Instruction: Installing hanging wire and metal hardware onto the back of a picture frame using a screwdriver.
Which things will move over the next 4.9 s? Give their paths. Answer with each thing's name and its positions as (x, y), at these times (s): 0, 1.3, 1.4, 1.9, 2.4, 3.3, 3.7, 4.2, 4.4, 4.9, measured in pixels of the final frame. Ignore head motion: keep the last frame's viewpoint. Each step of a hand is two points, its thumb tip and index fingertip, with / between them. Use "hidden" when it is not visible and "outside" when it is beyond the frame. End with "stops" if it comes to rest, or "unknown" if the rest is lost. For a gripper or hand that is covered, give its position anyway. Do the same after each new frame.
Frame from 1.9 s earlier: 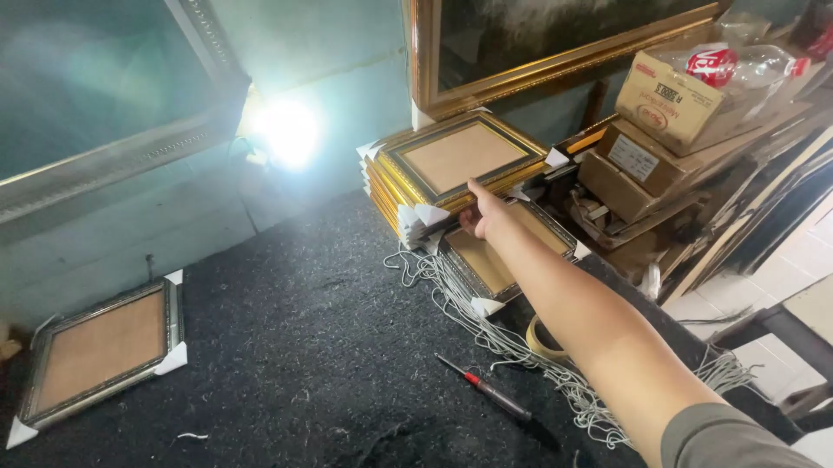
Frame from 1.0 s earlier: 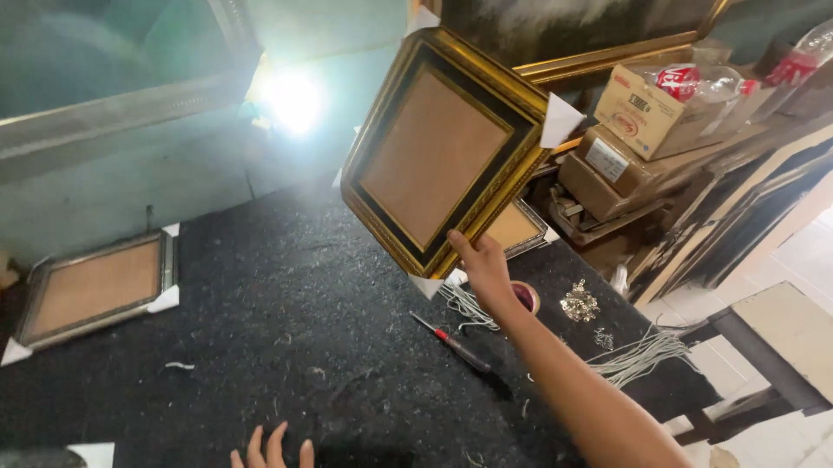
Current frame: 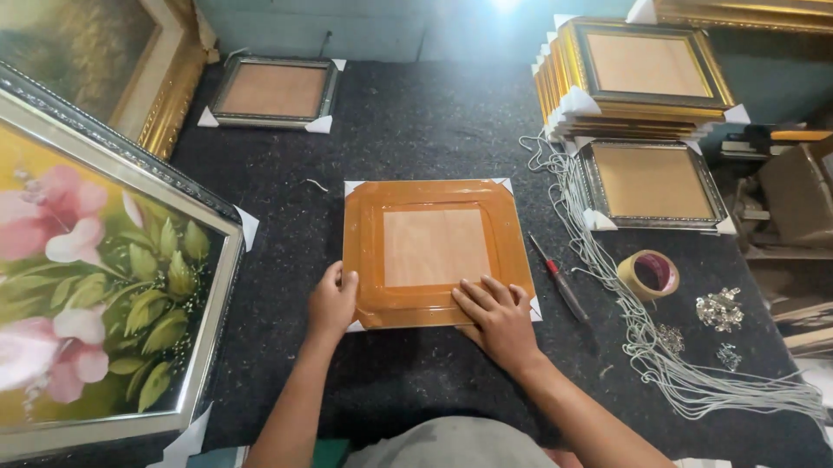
gold picture frame with taped orange back: (436, 251) (442, 221) (472, 220) (429, 267) stops
left hand: (358, 271)/(346, 262) (477, 167)/(470, 102) (513, 141)/(525, 92) (449, 275)/(427, 244) (360, 274)/(351, 256) (354, 284)/(329, 270) (316, 258)/(317, 279) (285, 279)/(300, 291) (295, 282)/(319, 270) (301, 280)/(312, 258)
right hand: (463, 324)/(453, 293) (526, 167)/(540, 162) (555, 152)/(565, 170) (522, 262)/(512, 278) (522, 267)/(521, 266) (505, 276)/(517, 293) (534, 265)/(523, 282) (533, 281)/(536, 271) (562, 269)/(534, 275) (535, 271)/(525, 257)

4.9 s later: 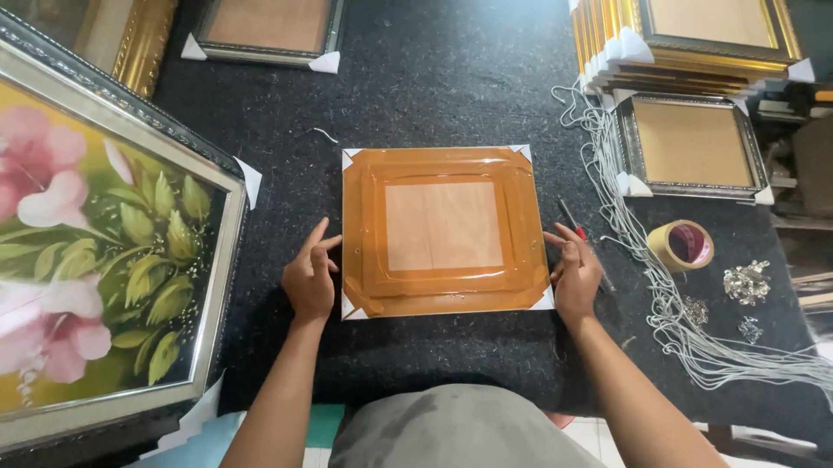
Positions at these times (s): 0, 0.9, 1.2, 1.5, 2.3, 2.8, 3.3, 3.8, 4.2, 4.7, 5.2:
small metal hanger plate: hidden hidden hidden hidden hidden hidden (754, 281) (784, 289) outside (831, 274) (802, 275)
left hand: (316, 247)/(324, 221) (347, 256)/(351, 237) (487, 280)/(483, 261) (650, 285)/(651, 274) (759, 285)/(764, 282) (806, 270)/(800, 271) (781, 282)/(779, 275) (780, 278)/(778, 271) outside (823, 274)/(820, 263) (805, 283)/(812, 282)
right hand: (570, 242)/(557, 225) (599, 261)/(587, 246) (700, 307)/(683, 294) (787, 330)/(769, 320) (769, 297)/(763, 295) (812, 286)/(822, 279) (756, 287)/(753, 277) (791, 287)/(795, 281) outside (827, 282)/outside (817, 281)/outside

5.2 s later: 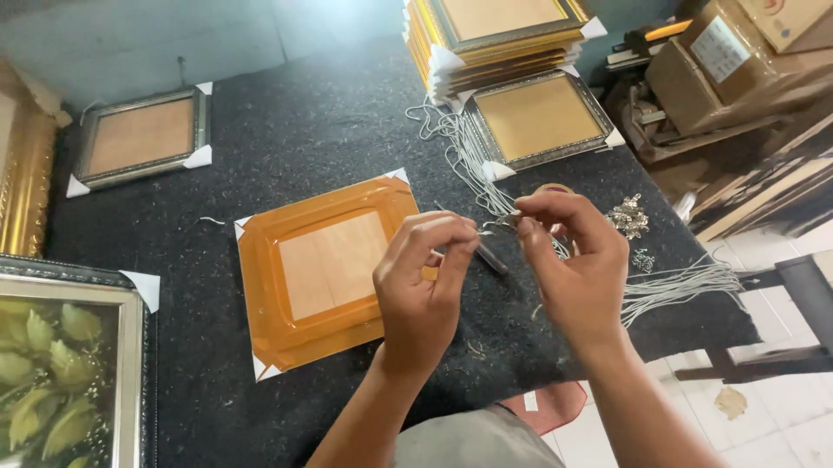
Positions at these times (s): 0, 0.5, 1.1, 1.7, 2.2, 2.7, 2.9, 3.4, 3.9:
small metal hanger plate: (506, 221) (487, 223) (477, 208) (475, 211) (474, 207) stops
left hand: (472, 232)/(475, 230) (471, 219)/(486, 231) (469, 208)/(480, 216) (468, 220)/(464, 204) (458, 211)/(452, 195) (465, 216)/(462, 196) (465, 216)/(468, 197) (460, 208)/(460, 198) (457, 213)/(459, 196)
right hand: (521, 221)/(521, 206) (504, 225)/(498, 211) (486, 219)/(484, 205) (483, 216)/(483, 192) (488, 215)/(491, 197) (478, 214)/(494, 185) (481, 213)/(499, 191) (484, 205)/(507, 204) (477, 206)/(490, 185)

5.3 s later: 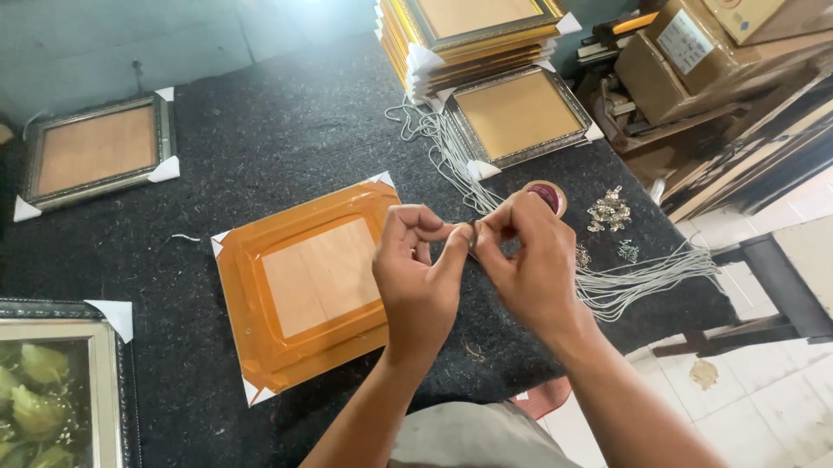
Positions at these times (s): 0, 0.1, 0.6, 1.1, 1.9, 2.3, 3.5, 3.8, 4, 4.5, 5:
small metal hanger plate: (472, 227) (475, 226) (464, 222) (492, 227) (500, 230) (502, 231) (501, 227) (500, 227) (499, 227) (484, 216) (459, 222)
small metal hanger ring: hidden hidden hidden hidden hidden hidden hidden hidden (596, 226) (497, 217) (473, 220)
left hand: (461, 230)/(444, 225) (466, 230)/(449, 221) (453, 225)/(459, 225) (486, 229)/(487, 230) (497, 234)/(493, 235) (494, 232)/(495, 241) (495, 235)/(494, 234) (494, 234)/(493, 234) (492, 234)/(490, 234) (476, 222)/(476, 220) (451, 227)/(455, 224)
right hand: (481, 227)/(486, 232) (484, 226)/(489, 229) (553, 196)/(555, 189) (595, 255)/(592, 252) (592, 249)/(590, 247) (594, 244)/(591, 243) (589, 249)/(589, 240) (585, 247)/(585, 245) (591, 234)/(594, 228) (508, 227)/(500, 211) (478, 229)/(478, 210)

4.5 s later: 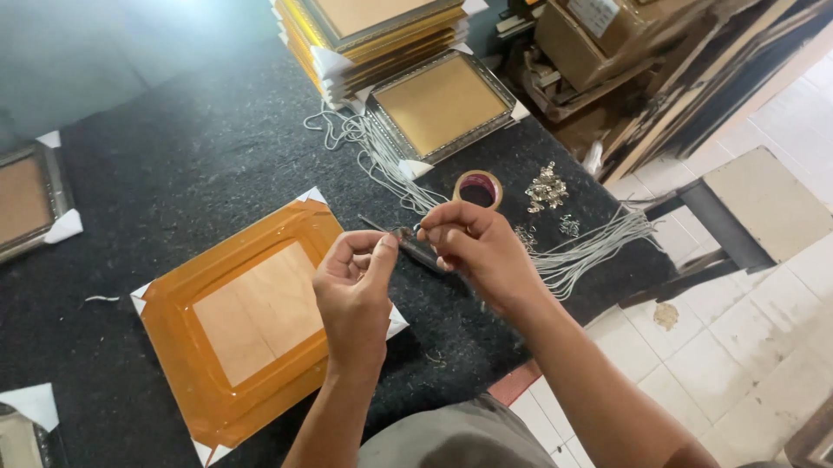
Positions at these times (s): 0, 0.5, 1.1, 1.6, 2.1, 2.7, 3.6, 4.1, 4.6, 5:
small metal hanger plate: (402, 234) (372, 249) (385, 250) (390, 249) (384, 249) (385, 249) (399, 247) (400, 254) (410, 247) (425, 245)
small metal hanger ring: (418, 230) (387, 243) (388, 248) (398, 246) (394, 243) (392, 245) (409, 245) (407, 248) (531, 212) hidden
left hand: (393, 242)/(395, 239) (364, 256)/(369, 251) (373, 255)/(387, 251) (376, 257)/(383, 261) (369, 260)/(375, 261) (371, 255)/(389, 255) (386, 250)/(391, 249) (392, 266)/(401, 265) (407, 249)/(413, 249) (419, 250)/(424, 256)
right hand: (431, 240)/(421, 223) (394, 252)/(391, 231) (386, 255)/(388, 234) (397, 258)/(396, 221) (389, 252)/(392, 227) (387, 252)/(395, 237) (410, 246)/(410, 244) (408, 248)/(412, 246) (535, 218)/(534, 213) (540, 245)/(535, 239)

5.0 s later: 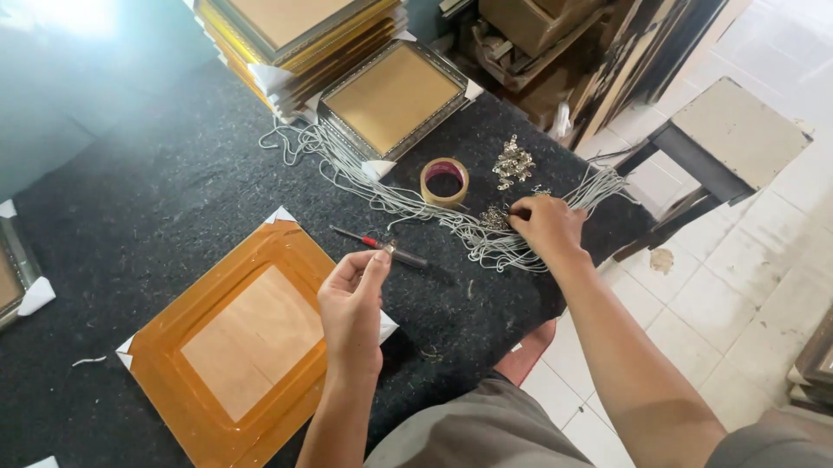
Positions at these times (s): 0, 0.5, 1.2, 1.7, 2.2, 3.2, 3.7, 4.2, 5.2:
small metal hanger plate: (391, 247) (384, 244) (345, 249) (307, 279) (325, 271) (329, 281) (336, 277) (333, 285) (411, 238)
left hand: (385, 253)/(393, 257) (383, 252)/(388, 257) (337, 259)/(345, 257) (295, 292)/(308, 284) (306, 282)/(325, 273) (313, 298)/(331, 293) (317, 296)/(335, 291) (318, 301)/(336, 299) (408, 245)/(414, 248)
right hand: (516, 219)/(510, 214) (513, 204)/(512, 195) (388, 230)/(378, 197) (322, 272)/(311, 259) (332, 269)/(322, 258) (338, 285)/(329, 269) (343, 276)/(343, 245) (330, 284)/(336, 277) (526, 197)/(524, 188)

